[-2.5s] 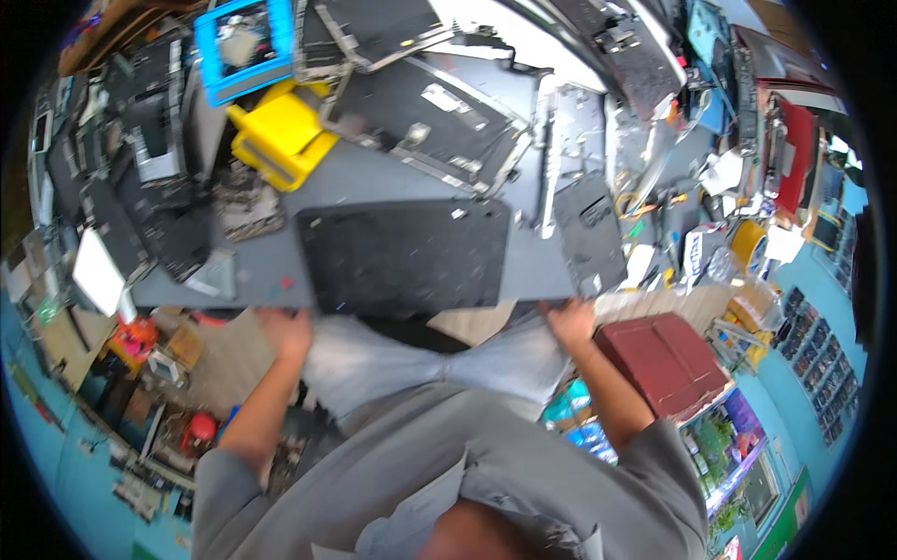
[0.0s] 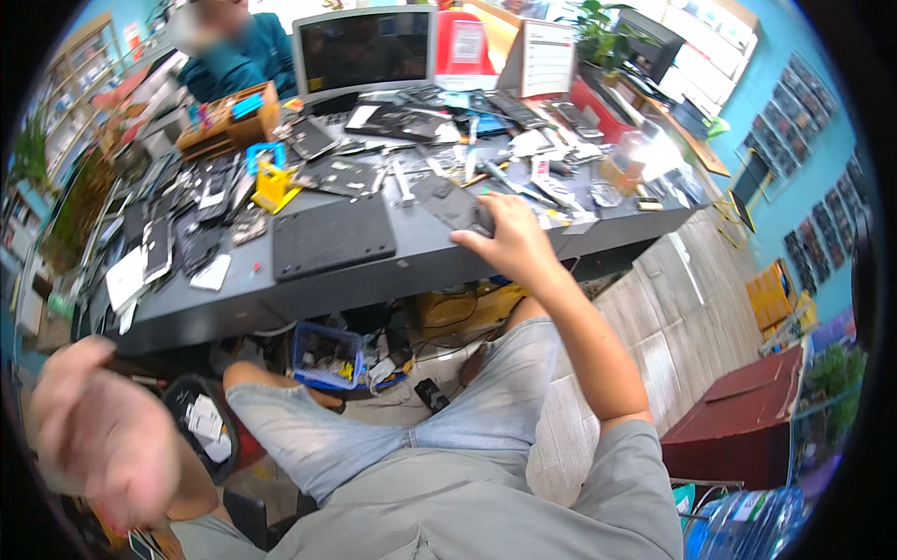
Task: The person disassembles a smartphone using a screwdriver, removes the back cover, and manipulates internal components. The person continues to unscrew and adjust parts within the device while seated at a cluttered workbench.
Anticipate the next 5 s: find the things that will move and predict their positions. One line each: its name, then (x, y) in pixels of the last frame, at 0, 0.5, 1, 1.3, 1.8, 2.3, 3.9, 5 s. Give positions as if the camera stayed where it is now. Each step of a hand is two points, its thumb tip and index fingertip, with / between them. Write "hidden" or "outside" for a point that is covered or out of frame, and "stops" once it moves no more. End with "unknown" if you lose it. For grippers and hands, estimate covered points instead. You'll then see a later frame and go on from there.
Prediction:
dark gray phone back cover: (451, 204) (462, 208) (468, 194) (377, 223) (339, 233) (346, 233) stops
right hand: (462, 240)/(489, 201) (474, 240)/(495, 198) (502, 231)/(507, 181) (421, 250)/(416, 192) (383, 267)/(373, 203) (477, 354)/(485, 348) (476, 351)/(491, 346) (461, 209)/(462, 210)

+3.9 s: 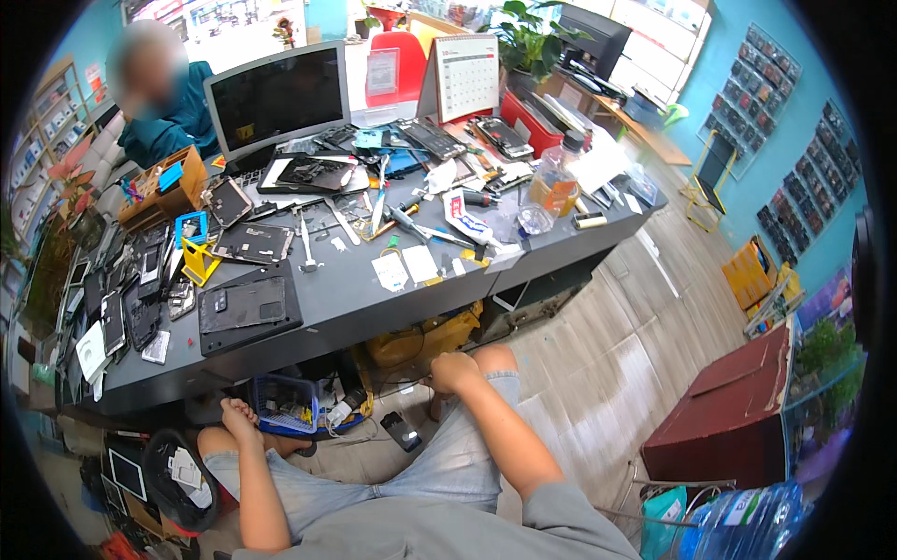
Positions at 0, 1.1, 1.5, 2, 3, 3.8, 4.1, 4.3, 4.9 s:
black smartphone with exposed battery: (150, 265) (150, 265) (150, 265) (150, 265) (140, 319) (159, 290) (165, 290) (177, 275) (187, 275)
gray precision screwdriver: (412, 225) (412, 225) (412, 225) (412, 225) (412, 225) (422, 212) (414, 189) (334, 210) (264, 292)
left hand: (223, 395)/(239, 406) (246, 394)/(263, 400) (244, 389)/(264, 396) (243, 387)/(263, 394) (208, 419)/(237, 408) (143, 291)/(181, 244) (135, 305)/(186, 253) (152, 283)/(207, 243) (161, 285)/(210, 247)
right hand: (422, 385)/(439, 376) (351, 266)/(354, 265) (198, 289)/(193, 274) (160, 252)/(177, 231) (152, 330)/(172, 266) (426, 221)/(442, 213) (420, 204)/(429, 193) (350, 225)/(350, 198) (279, 299)/(267, 281)

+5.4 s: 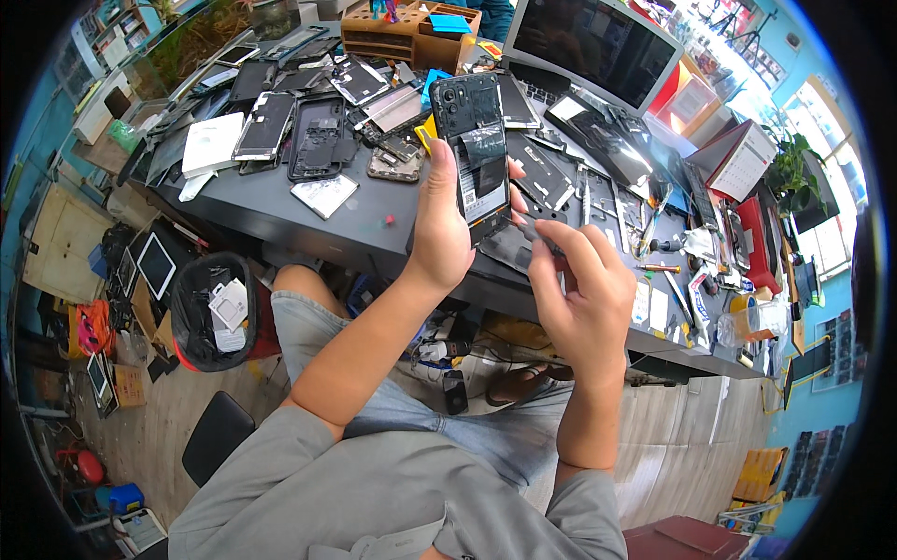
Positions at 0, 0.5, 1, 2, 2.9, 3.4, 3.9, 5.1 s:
gray precision screwdriver: (540, 239) (544, 229) (553, 245) (535, 241) (541, 242) (553, 252) (559, 252) (544, 267)
right hand: (543, 247)/(542, 229) (532, 236)/(546, 205) (542, 252)/(556, 230) (515, 240)/(529, 226) (519, 248)/(538, 207) (522, 253)/(540, 219) (548, 256)/(563, 230) (524, 269)/(538, 252)

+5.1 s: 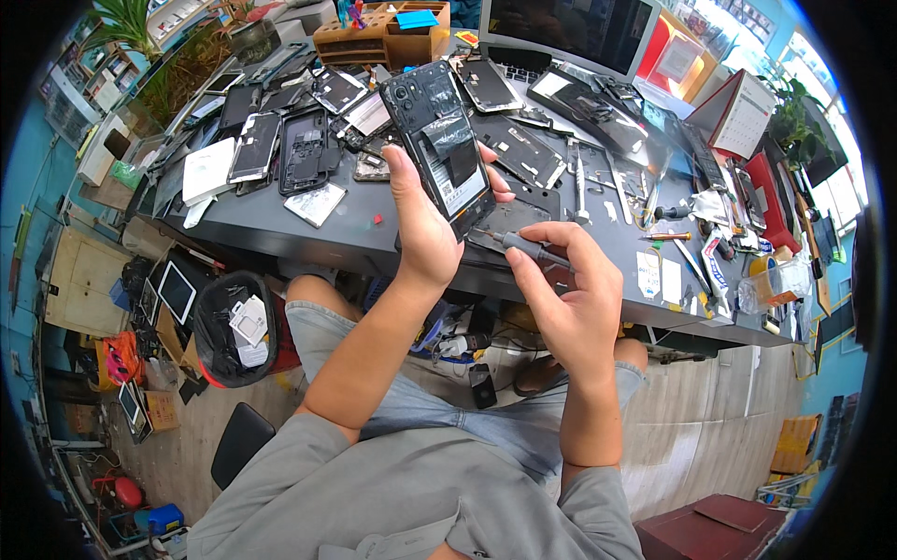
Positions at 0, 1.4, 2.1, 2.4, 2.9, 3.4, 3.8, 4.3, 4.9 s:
black smartphone with exposed battery: (439, 146) (438, 143) (439, 143) (433, 141) (448, 139) (460, 137) (441, 138) (432, 149) (440, 148)
gray precision screwdriver: (526, 248) (523, 239) (525, 212) (525, 187) (531, 182) (523, 172) (532, 176) (559, 221) (539, 232)
left hand: (367, 149)/(478, 140) (377, 144)/(468, 131) (386, 147)/(470, 135) (380, 150)/(454, 125) (400, 156)/(473, 133) (408, 158)/(487, 136) (389, 155)/(463, 123) (357, 154)/(469, 132) (366, 151)/(483, 140)
right hand: (515, 253)/(528, 233) (506, 244)/(521, 217) (524, 240)/(522, 223) (511, 215)/(506, 202) (491, 224)/(497, 212) (493, 221)/(500, 214) (507, 210)/(509, 202) (556, 230)/(570, 209) (530, 238)/(543, 218)

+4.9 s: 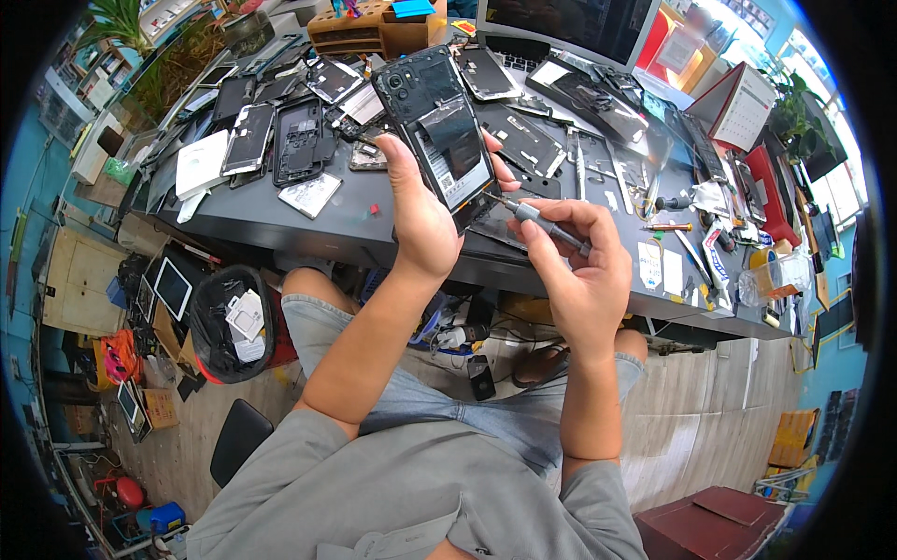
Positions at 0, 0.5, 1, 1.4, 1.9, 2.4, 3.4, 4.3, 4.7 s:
black smartphone with exposed battery: (439, 136) (454, 136) (451, 134) (453, 135) (457, 132) (455, 131) (474, 120) (439, 129) (441, 142)
gray precision screwdriver: (540, 221) (539, 210) (529, 210) (537, 208) (530, 208) (539, 216) (544, 131) (580, 139) (587, 225)
left hand: (363, 139)/(482, 128) (383, 135)/(493, 137) (384, 127)/(494, 135) (386, 130)/(491, 134) (397, 133)/(491, 139) (401, 138)/(492, 140) (435, 153)/(495, 133) (381, 142)/(467, 115) (357, 143)/(470, 121)
right hand: (530, 228)/(544, 208) (523, 206)/(542, 187) (532, 193)/(540, 202) (519, 202)/(539, 181) (526, 211)/(544, 172) (525, 222)/(539, 189) (494, 193)/(498, 181) (554, 181)/(546, 157) (617, 215)/(615, 195)

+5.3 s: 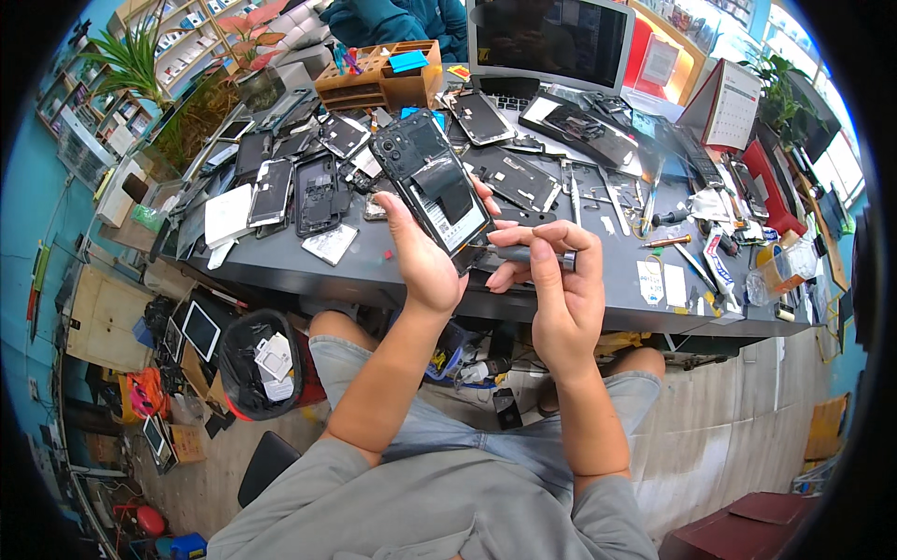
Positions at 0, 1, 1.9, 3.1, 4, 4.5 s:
black smartphone with exposed battery: (435, 186) (442, 182) (451, 182) (472, 170) (477, 171) (459, 175)
gray precision screwdriver: (521, 253) (523, 248) (538, 259) (521, 193) (518, 164) (527, 203)
left hand: (362, 195)/(462, 174) (389, 184)/(467, 171) (406, 190)/(472, 174) (441, 197)/(478, 171) (452, 192)/(489, 159) (423, 186)/(476, 164)
right hand: (539, 245)/(536, 225) (501, 259)/(511, 218) (507, 259)/(522, 223) (486, 250)/(482, 232) (488, 237)/(496, 227) (511, 235)/(516, 226)

